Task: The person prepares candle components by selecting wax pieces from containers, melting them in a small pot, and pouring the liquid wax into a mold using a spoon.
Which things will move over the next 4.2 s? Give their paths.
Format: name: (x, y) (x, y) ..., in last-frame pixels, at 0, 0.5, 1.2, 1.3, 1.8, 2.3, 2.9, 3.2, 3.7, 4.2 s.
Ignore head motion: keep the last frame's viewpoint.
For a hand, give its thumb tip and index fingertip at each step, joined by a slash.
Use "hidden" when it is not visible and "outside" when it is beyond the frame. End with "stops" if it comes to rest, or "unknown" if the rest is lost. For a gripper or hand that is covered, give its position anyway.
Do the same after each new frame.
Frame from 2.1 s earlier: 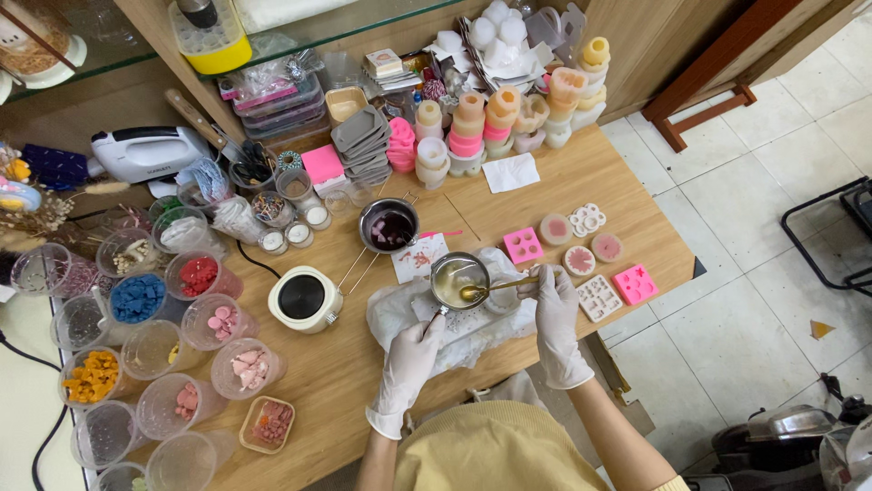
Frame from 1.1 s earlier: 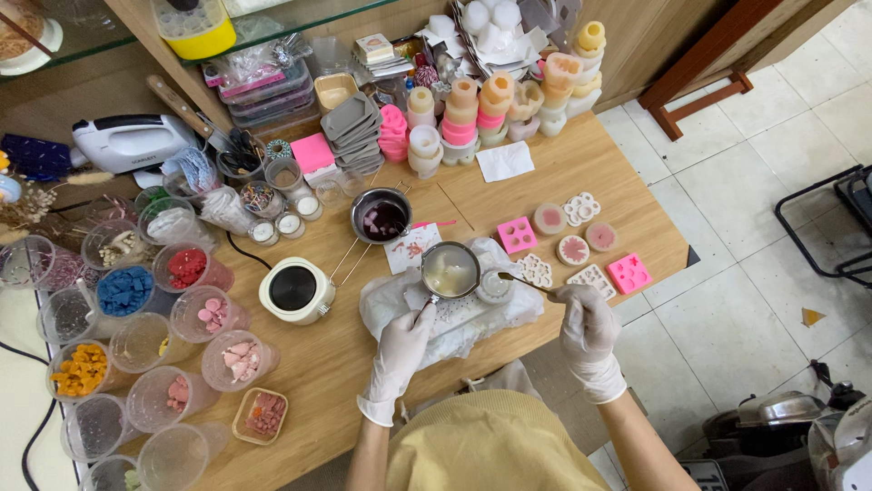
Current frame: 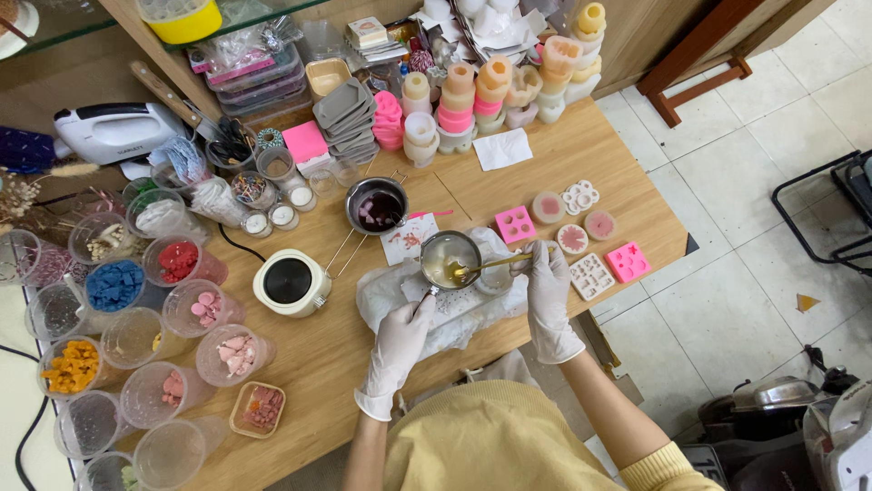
gold spoon: (496, 263) (530, 264) (527, 277) (523, 269) (492, 271) (497, 266) (493, 270) (492, 268) (514, 265) (526, 277)
right hand: (540, 244)/(529, 252) (585, 247)/(572, 250) (558, 281)/(553, 283) (569, 269)/(562, 272) (532, 253)/(522, 259) (543, 251)/(532, 256) (532, 259)/(523, 264) (536, 252)/(525, 257) (566, 248)/(555, 255) (570, 285)/(565, 286)

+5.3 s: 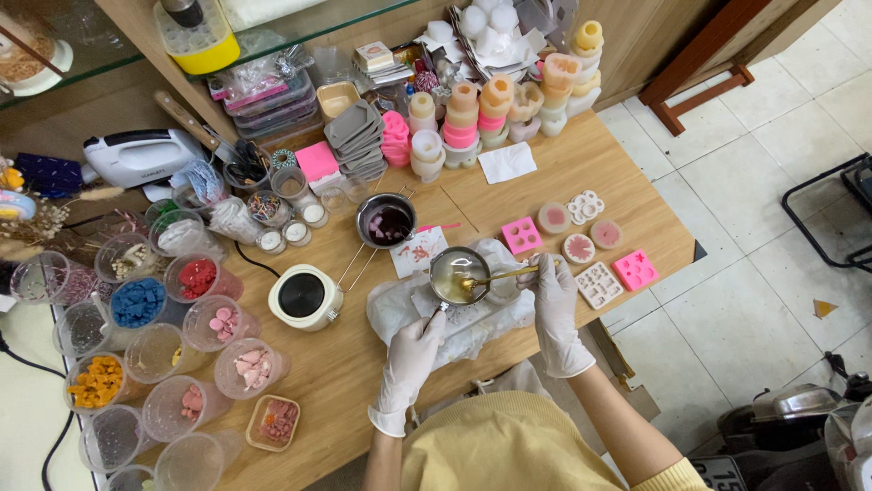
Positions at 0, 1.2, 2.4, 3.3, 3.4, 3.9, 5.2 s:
gold spoon: (503, 276) (539, 287) (500, 273) (536, 278) (535, 278) (517, 272) (518, 272)
right hand: (545, 257)/(534, 264) (578, 293)/(574, 296) (547, 255)/(536, 261) (585, 278)/(579, 278) (583, 282)/(577, 281) (570, 257)/(561, 262) (568, 255)/(557, 260)

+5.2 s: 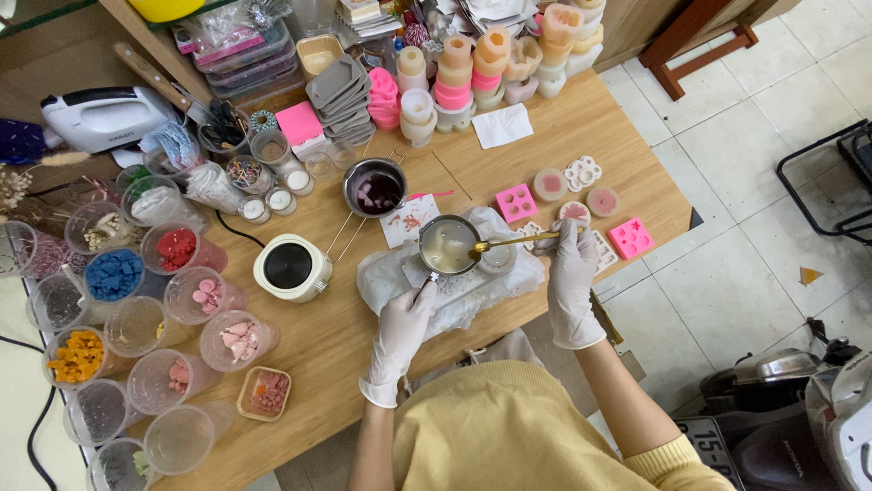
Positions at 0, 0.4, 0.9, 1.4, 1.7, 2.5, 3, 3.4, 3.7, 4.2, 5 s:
small steel pot of pale wax: (448, 245) (452, 244) (450, 240) (453, 241) (455, 242) (452, 242) (452, 242) (457, 240) (461, 237) (468, 237) (471, 236)
gold spoon: (516, 240) (537, 249) (531, 257) (509, 244) (498, 244) (516, 241) (537, 251) (542, 246) (519, 232) stops
left hand: (432, 284)/(436, 312) (434, 283)/(435, 310) (432, 281)/(433, 307) (434, 282)/(432, 311) (437, 284)/(435, 310) (435, 284)/(436, 311) (434, 282)/(435, 309) (437, 282)/(436, 307) (440, 279)/(441, 304) (447, 280)/(444, 300) (451, 279)/(443, 296)
right hand: (570, 222)/(557, 228) (591, 243)/(581, 247) (561, 266)/(558, 268) (561, 226)/(550, 232) (540, 225)/(529, 233) (568, 222)/(555, 228) (589, 247)/(579, 251) (598, 235)/(588, 238) (577, 215)/(565, 217) (571, 212)/(558, 217) (572, 215)/(558, 221)

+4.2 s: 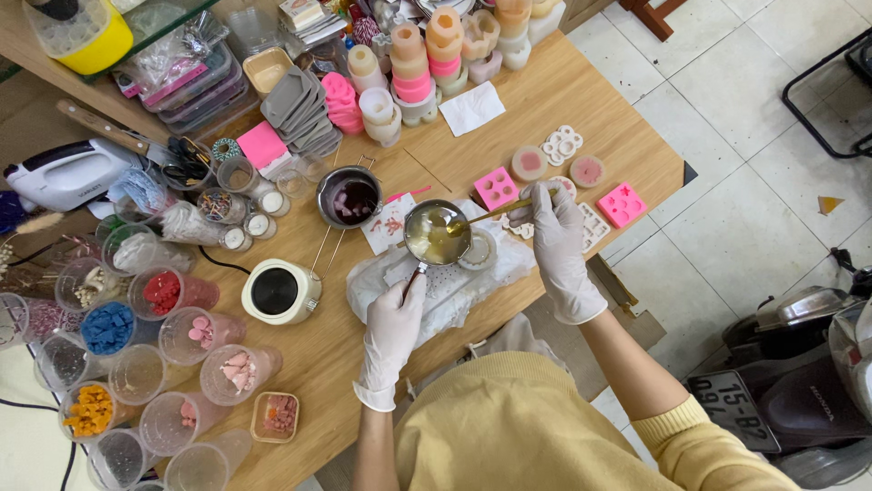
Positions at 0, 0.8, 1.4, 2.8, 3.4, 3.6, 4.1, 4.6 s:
small steel pot of pale wax: (437, 232) (439, 231) (438, 230) (397, 244) (412, 245) (422, 240) (426, 232) (421, 232)
gold spoon: (490, 214) (491, 217) (488, 219) (405, 217) (438, 207) (460, 221) (480, 219) (472, 219)
left hand: (422, 279)/(423, 298) (424, 277)/(422, 295) (423, 277)/(420, 295) (352, 293)/(347, 331) (376, 292)/(372, 330) (397, 292)/(396, 322) (406, 284)/(409, 310) (403, 284)/(407, 312)
right hand: (538, 189)/(526, 197) (540, 192)/(527, 200) (538, 193)/(525, 202) (439, 169)/(431, 189) (481, 164)/(468, 182) (505, 169)/(493, 184) (523, 181)/(509, 194) (516, 183)/(503, 195)

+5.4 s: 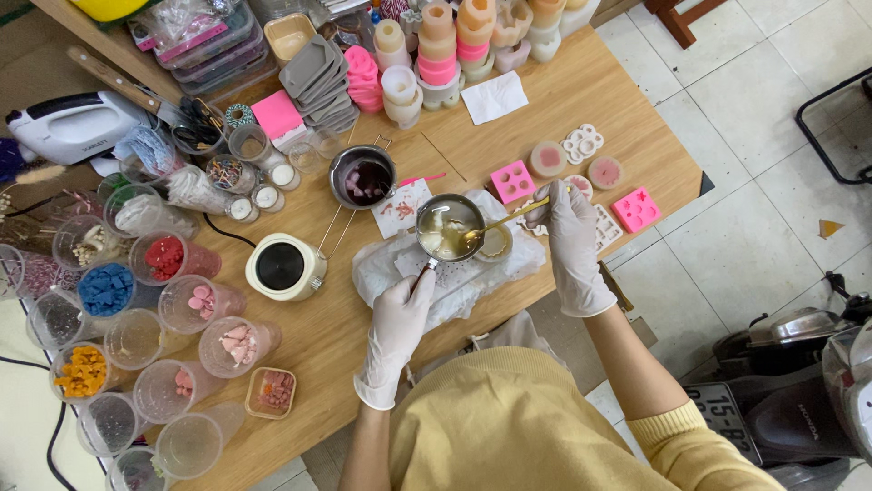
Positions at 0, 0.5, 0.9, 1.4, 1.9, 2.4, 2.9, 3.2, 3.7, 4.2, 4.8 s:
small steel pot of pale wax: (450, 228) (443, 230) (440, 230) (443, 230) (446, 232) (439, 234) (436, 234) (435, 234) (446, 234) (442, 233) (433, 234)
gold spoon: (505, 220) (530, 227) (524, 245) (497, 226) (498, 227) (525, 235) (525, 253) (532, 231) (496, 228) (515, 223) (528, 239)
right hand: (558, 183)/(541, 196) (584, 206)/(568, 213) (562, 252)/(556, 255) (551, 201)/(534, 210) (551, 195)/(534, 210) (584, 210)/(566, 221) (566, 262)/(561, 263) (593, 223)/(577, 225) (542, 202)/(526, 213) (574, 195)/(557, 207) (592, 241)/(577, 242)

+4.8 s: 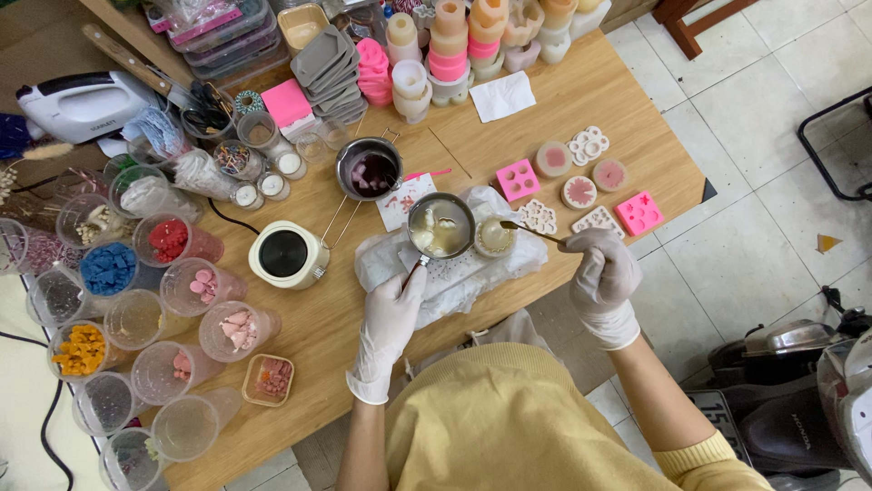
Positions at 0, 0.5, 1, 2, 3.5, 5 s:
small steel pot of pale wax: (440, 226) (440, 226) (443, 229) (389, 233) (321, 214) (246, 248)
gold spoon: (535, 233) (541, 221) (474, 220) (394, 195) (317, 170) (229, 221)
white paper tissue: (503, 97) (503, 97) (503, 97) (512, 81) (372, 238) (438, 228)
left hand: (424, 271)/(424, 288) (421, 275)/(424, 291) (420, 276)/(424, 295) (339, 285)/(342, 321) (322, 282)/(337, 301) (263, 285)/(294, 301)
right hand: (599, 237)/(584, 238) (595, 216)/(581, 218) (500, 211)/(496, 203) (522, 86)/(554, 70) (391, 207)/(357, 198) (479, 198)/(449, 200)

